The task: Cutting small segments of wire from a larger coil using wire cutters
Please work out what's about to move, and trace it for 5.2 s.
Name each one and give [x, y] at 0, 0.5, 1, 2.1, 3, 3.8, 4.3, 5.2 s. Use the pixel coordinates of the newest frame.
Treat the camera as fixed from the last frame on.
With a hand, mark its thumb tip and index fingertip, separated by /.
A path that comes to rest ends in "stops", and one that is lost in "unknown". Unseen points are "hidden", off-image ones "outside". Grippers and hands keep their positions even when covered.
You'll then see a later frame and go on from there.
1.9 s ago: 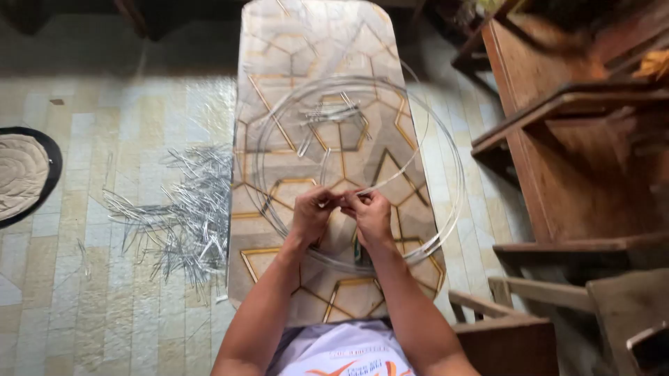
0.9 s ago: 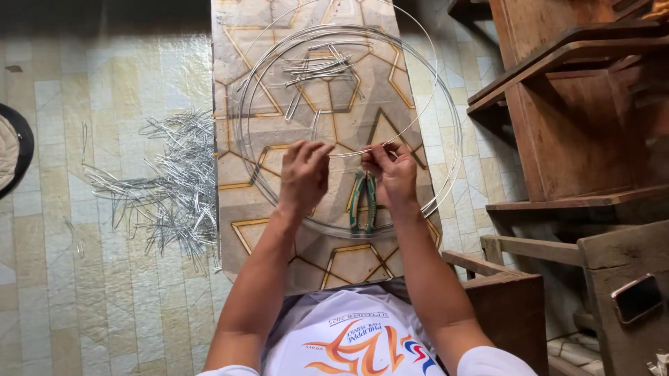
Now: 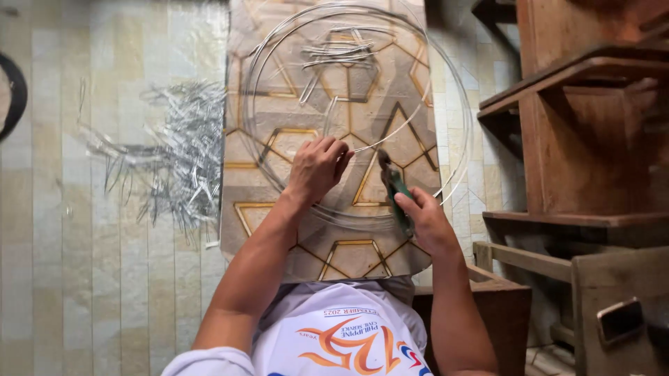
green-handled wire cutters: [395, 190] [390, 188] [389, 187] [382, 182] [390, 189] [389, 196] [404, 175] [396, 157]
short silver wire segment: hidden hidden hidden hidden hidden [322, 176] [328, 172] [319, 113]
left hand: [350, 151]/[343, 153] [355, 153]/[347, 158] [354, 154]/[348, 157] [357, 159]/[362, 148] [361, 167]/[357, 168] [353, 185]/[359, 175] [354, 185]/[354, 175] [333, 112]/[329, 110]
right hand: [393, 194]/[393, 200] [389, 198]/[392, 200] [384, 200]/[388, 198] [370, 203]/[385, 203] [382, 200]/[388, 206] [373, 216]/[390, 227] [393, 194]/[408, 186] [383, 172]/[406, 151]

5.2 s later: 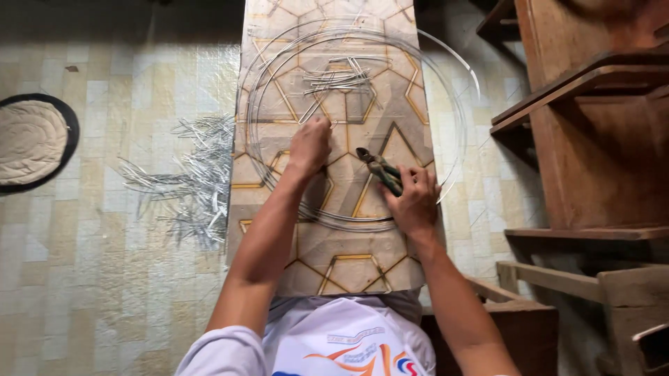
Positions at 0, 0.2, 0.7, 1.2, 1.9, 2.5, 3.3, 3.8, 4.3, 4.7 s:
large coil of silver wire: [353, 127] [353, 127] [353, 127] [353, 127] [341, 151] [358, 150] [323, 174] [319, 185] [323, 169] [328, 158]
green-handled wire cutters: [383, 172] [379, 174] [354, 192] [347, 191] stops
short silver wire segment: [326, 141] [322, 153] [305, 168] [297, 166] [298, 163] [268, 157] [270, 172] [295, 182] [295, 164] [300, 166]
short silver wire segment: [317, 136] [317, 151] [300, 167] [294, 166] [294, 163] hidden hidden [291, 183] [291, 165] [296, 166]
left hand: [330, 135]/[326, 133] [321, 129]/[322, 126] [305, 151]/[306, 149] [297, 148]/[300, 147] [298, 146]/[301, 144] [266, 137]/[269, 132] [258, 147]/[261, 145] [307, 173]/[311, 167] [309, 156]/[312, 149] [316, 160]/[317, 155]
right hand: [376, 188]/[398, 168] [376, 187]/[396, 169] [352, 223]/[369, 192] [473, 124]/[504, 103] [461, 161]/[442, 154] [454, 201]/[461, 195] [318, 230]/[318, 230] [320, 202]/[311, 189] [330, 179]/[318, 161] [334, 185]/[320, 173]

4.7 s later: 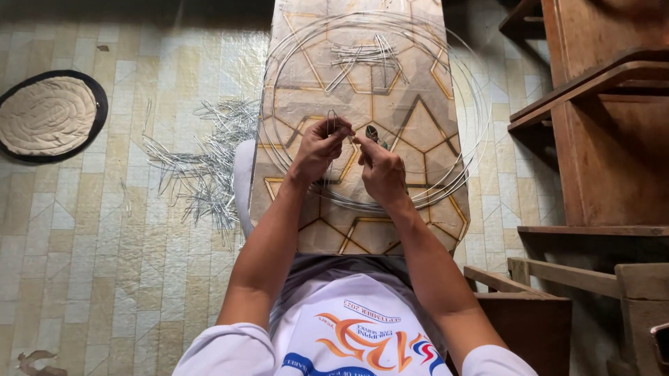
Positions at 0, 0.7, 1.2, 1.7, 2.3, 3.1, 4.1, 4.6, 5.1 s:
large coil of silver wire: [369, 113] [364, 98] [360, 89] stops
short silver wire segment: [331, 134] [326, 102] [337, 96] [342, 103] [352, 110] [352, 108] [342, 105] [342, 97] [338, 100]
left hand: [348, 128]/[349, 123] [314, 82]/[328, 73] [337, 99]/[338, 87] [341, 104]/[343, 88] [349, 110]/[351, 99] [346, 107]/[350, 98] [329, 98]/[332, 92] [344, 97]/[348, 91] [371, 121]/[368, 112]
right hand: [365, 152]/[352, 140] [365, 122]/[357, 112] [373, 117]/[370, 108] [374, 120]/[371, 115] [370, 124]/[366, 117] [368, 121]/[365, 116] [368, 122]/[367, 115] [375, 120]/[373, 122] [373, 123]/[372, 124]

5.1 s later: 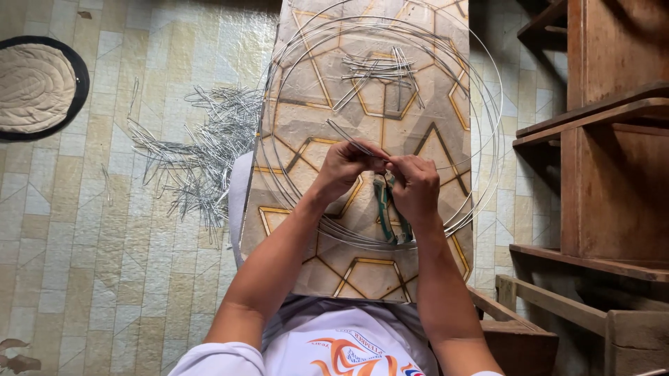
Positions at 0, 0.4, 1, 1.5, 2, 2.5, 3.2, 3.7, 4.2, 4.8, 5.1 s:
large coil of silver wire: [378, 131] [379, 130] [391, 129] [390, 131] [387, 131] [390, 132] [386, 130] [389, 134] [391, 137] [379, 138] [381, 135]
short silver wire segment: [352, 141] [352, 139] [347, 138] [346, 140] [341, 130] [288, 117] [342, 141] stops
left hand: [386, 165]/[384, 154] [385, 164]/[383, 154] [377, 161]/[375, 153] [378, 163]/[378, 157] [373, 155]/[373, 142] [286, 108]/[291, 95] [392, 165]/[398, 159] [394, 170]/[398, 169] [383, 151]/[387, 148] [399, 174]/[399, 169] [402, 173]/[402, 164]
right hand: [387, 164]/[385, 164] [386, 162]/[385, 159] [401, 163]/[398, 159] [401, 166]/[396, 165] [398, 159]/[393, 160] [408, 159]/[406, 159] [396, 163]/[396, 162] [397, 164]/[394, 165] [393, 158]/[395, 165] [396, 153]/[413, 154] [404, 149]/[410, 151]

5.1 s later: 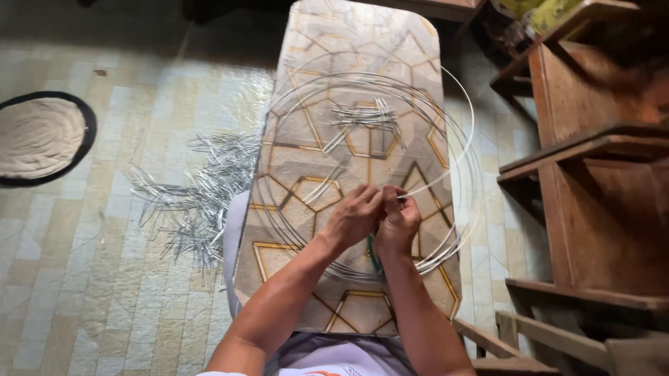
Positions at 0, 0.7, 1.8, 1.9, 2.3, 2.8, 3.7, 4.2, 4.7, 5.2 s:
large coil of silver wire: [366, 174] [373, 170] [374, 171] [374, 171] [374, 170] [376, 170] [361, 173] [357, 175] [350, 171] [354, 162]
green-handled wire cutters: [373, 251] [373, 251] [373, 251] [373, 251] [373, 251] [373, 251] [373, 251] [373, 251] [383, 230] [394, 229]
short silver wire segment: [322, 185] [322, 185] [322, 185] [322, 185] [322, 185] [322, 185] [338, 169] [340, 185] [332, 178] [331, 176]
left hand: [386, 208]/[386, 200] [386, 199]/[382, 196] [367, 187]/[368, 186] [366, 187]/[367, 185] [372, 190]/[374, 187] [362, 184]/[365, 181] [332, 166]/[337, 162] [365, 186]/[365, 183] [357, 181]/[359, 180] [356, 180]/[357, 178]
right hand: [387, 186]/[393, 188] [389, 186]/[387, 193] [408, 182]/[406, 189] [406, 183]/[404, 190] [405, 183]/[403, 190] [401, 184]/[402, 180] [422, 189]/[411, 185] [392, 190]/[394, 190] [382, 245]/[385, 238] [400, 246]/[395, 241]

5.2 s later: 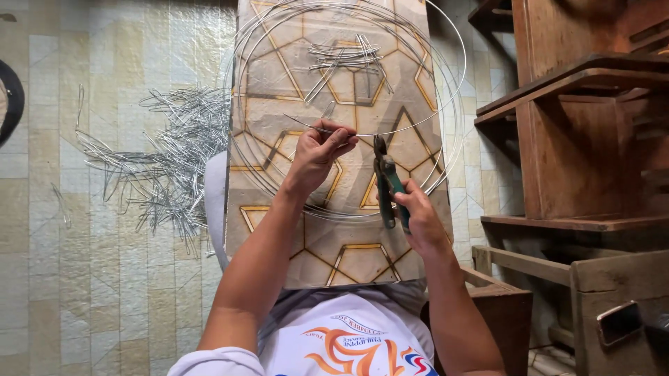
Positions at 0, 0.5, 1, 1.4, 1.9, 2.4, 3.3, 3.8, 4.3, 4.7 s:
green-handled wire cutters: [388, 180] [384, 177] [384, 177] [396, 179] [399, 187] [390, 198] [391, 198] [392, 173] [380, 165] [381, 169]
short silver wire segment: [316, 127] [317, 128] [316, 129] [317, 123] [315, 134] [315, 134] [315, 134] [315, 134] [315, 134] [326, 110]
left hand: [344, 130]/[345, 128] [345, 131]/[346, 130] [348, 133]/[347, 133] [311, 104]/[309, 103] [373, 175]/[381, 147] [362, 187]/[395, 171] [360, 186]/[392, 171] [359, 183]/[383, 173] [361, 150]/[387, 128] [336, 99]/[328, 91]
right hand: [395, 197]/[390, 191] [391, 188]/[386, 180] [384, 183]/[381, 179] [386, 191]/[392, 194] [391, 215]/[402, 206] [384, 222]/[396, 216] [388, 223]/[404, 214] [391, 183]/[397, 161] [389, 166]/[394, 162] [388, 168]/[393, 165]

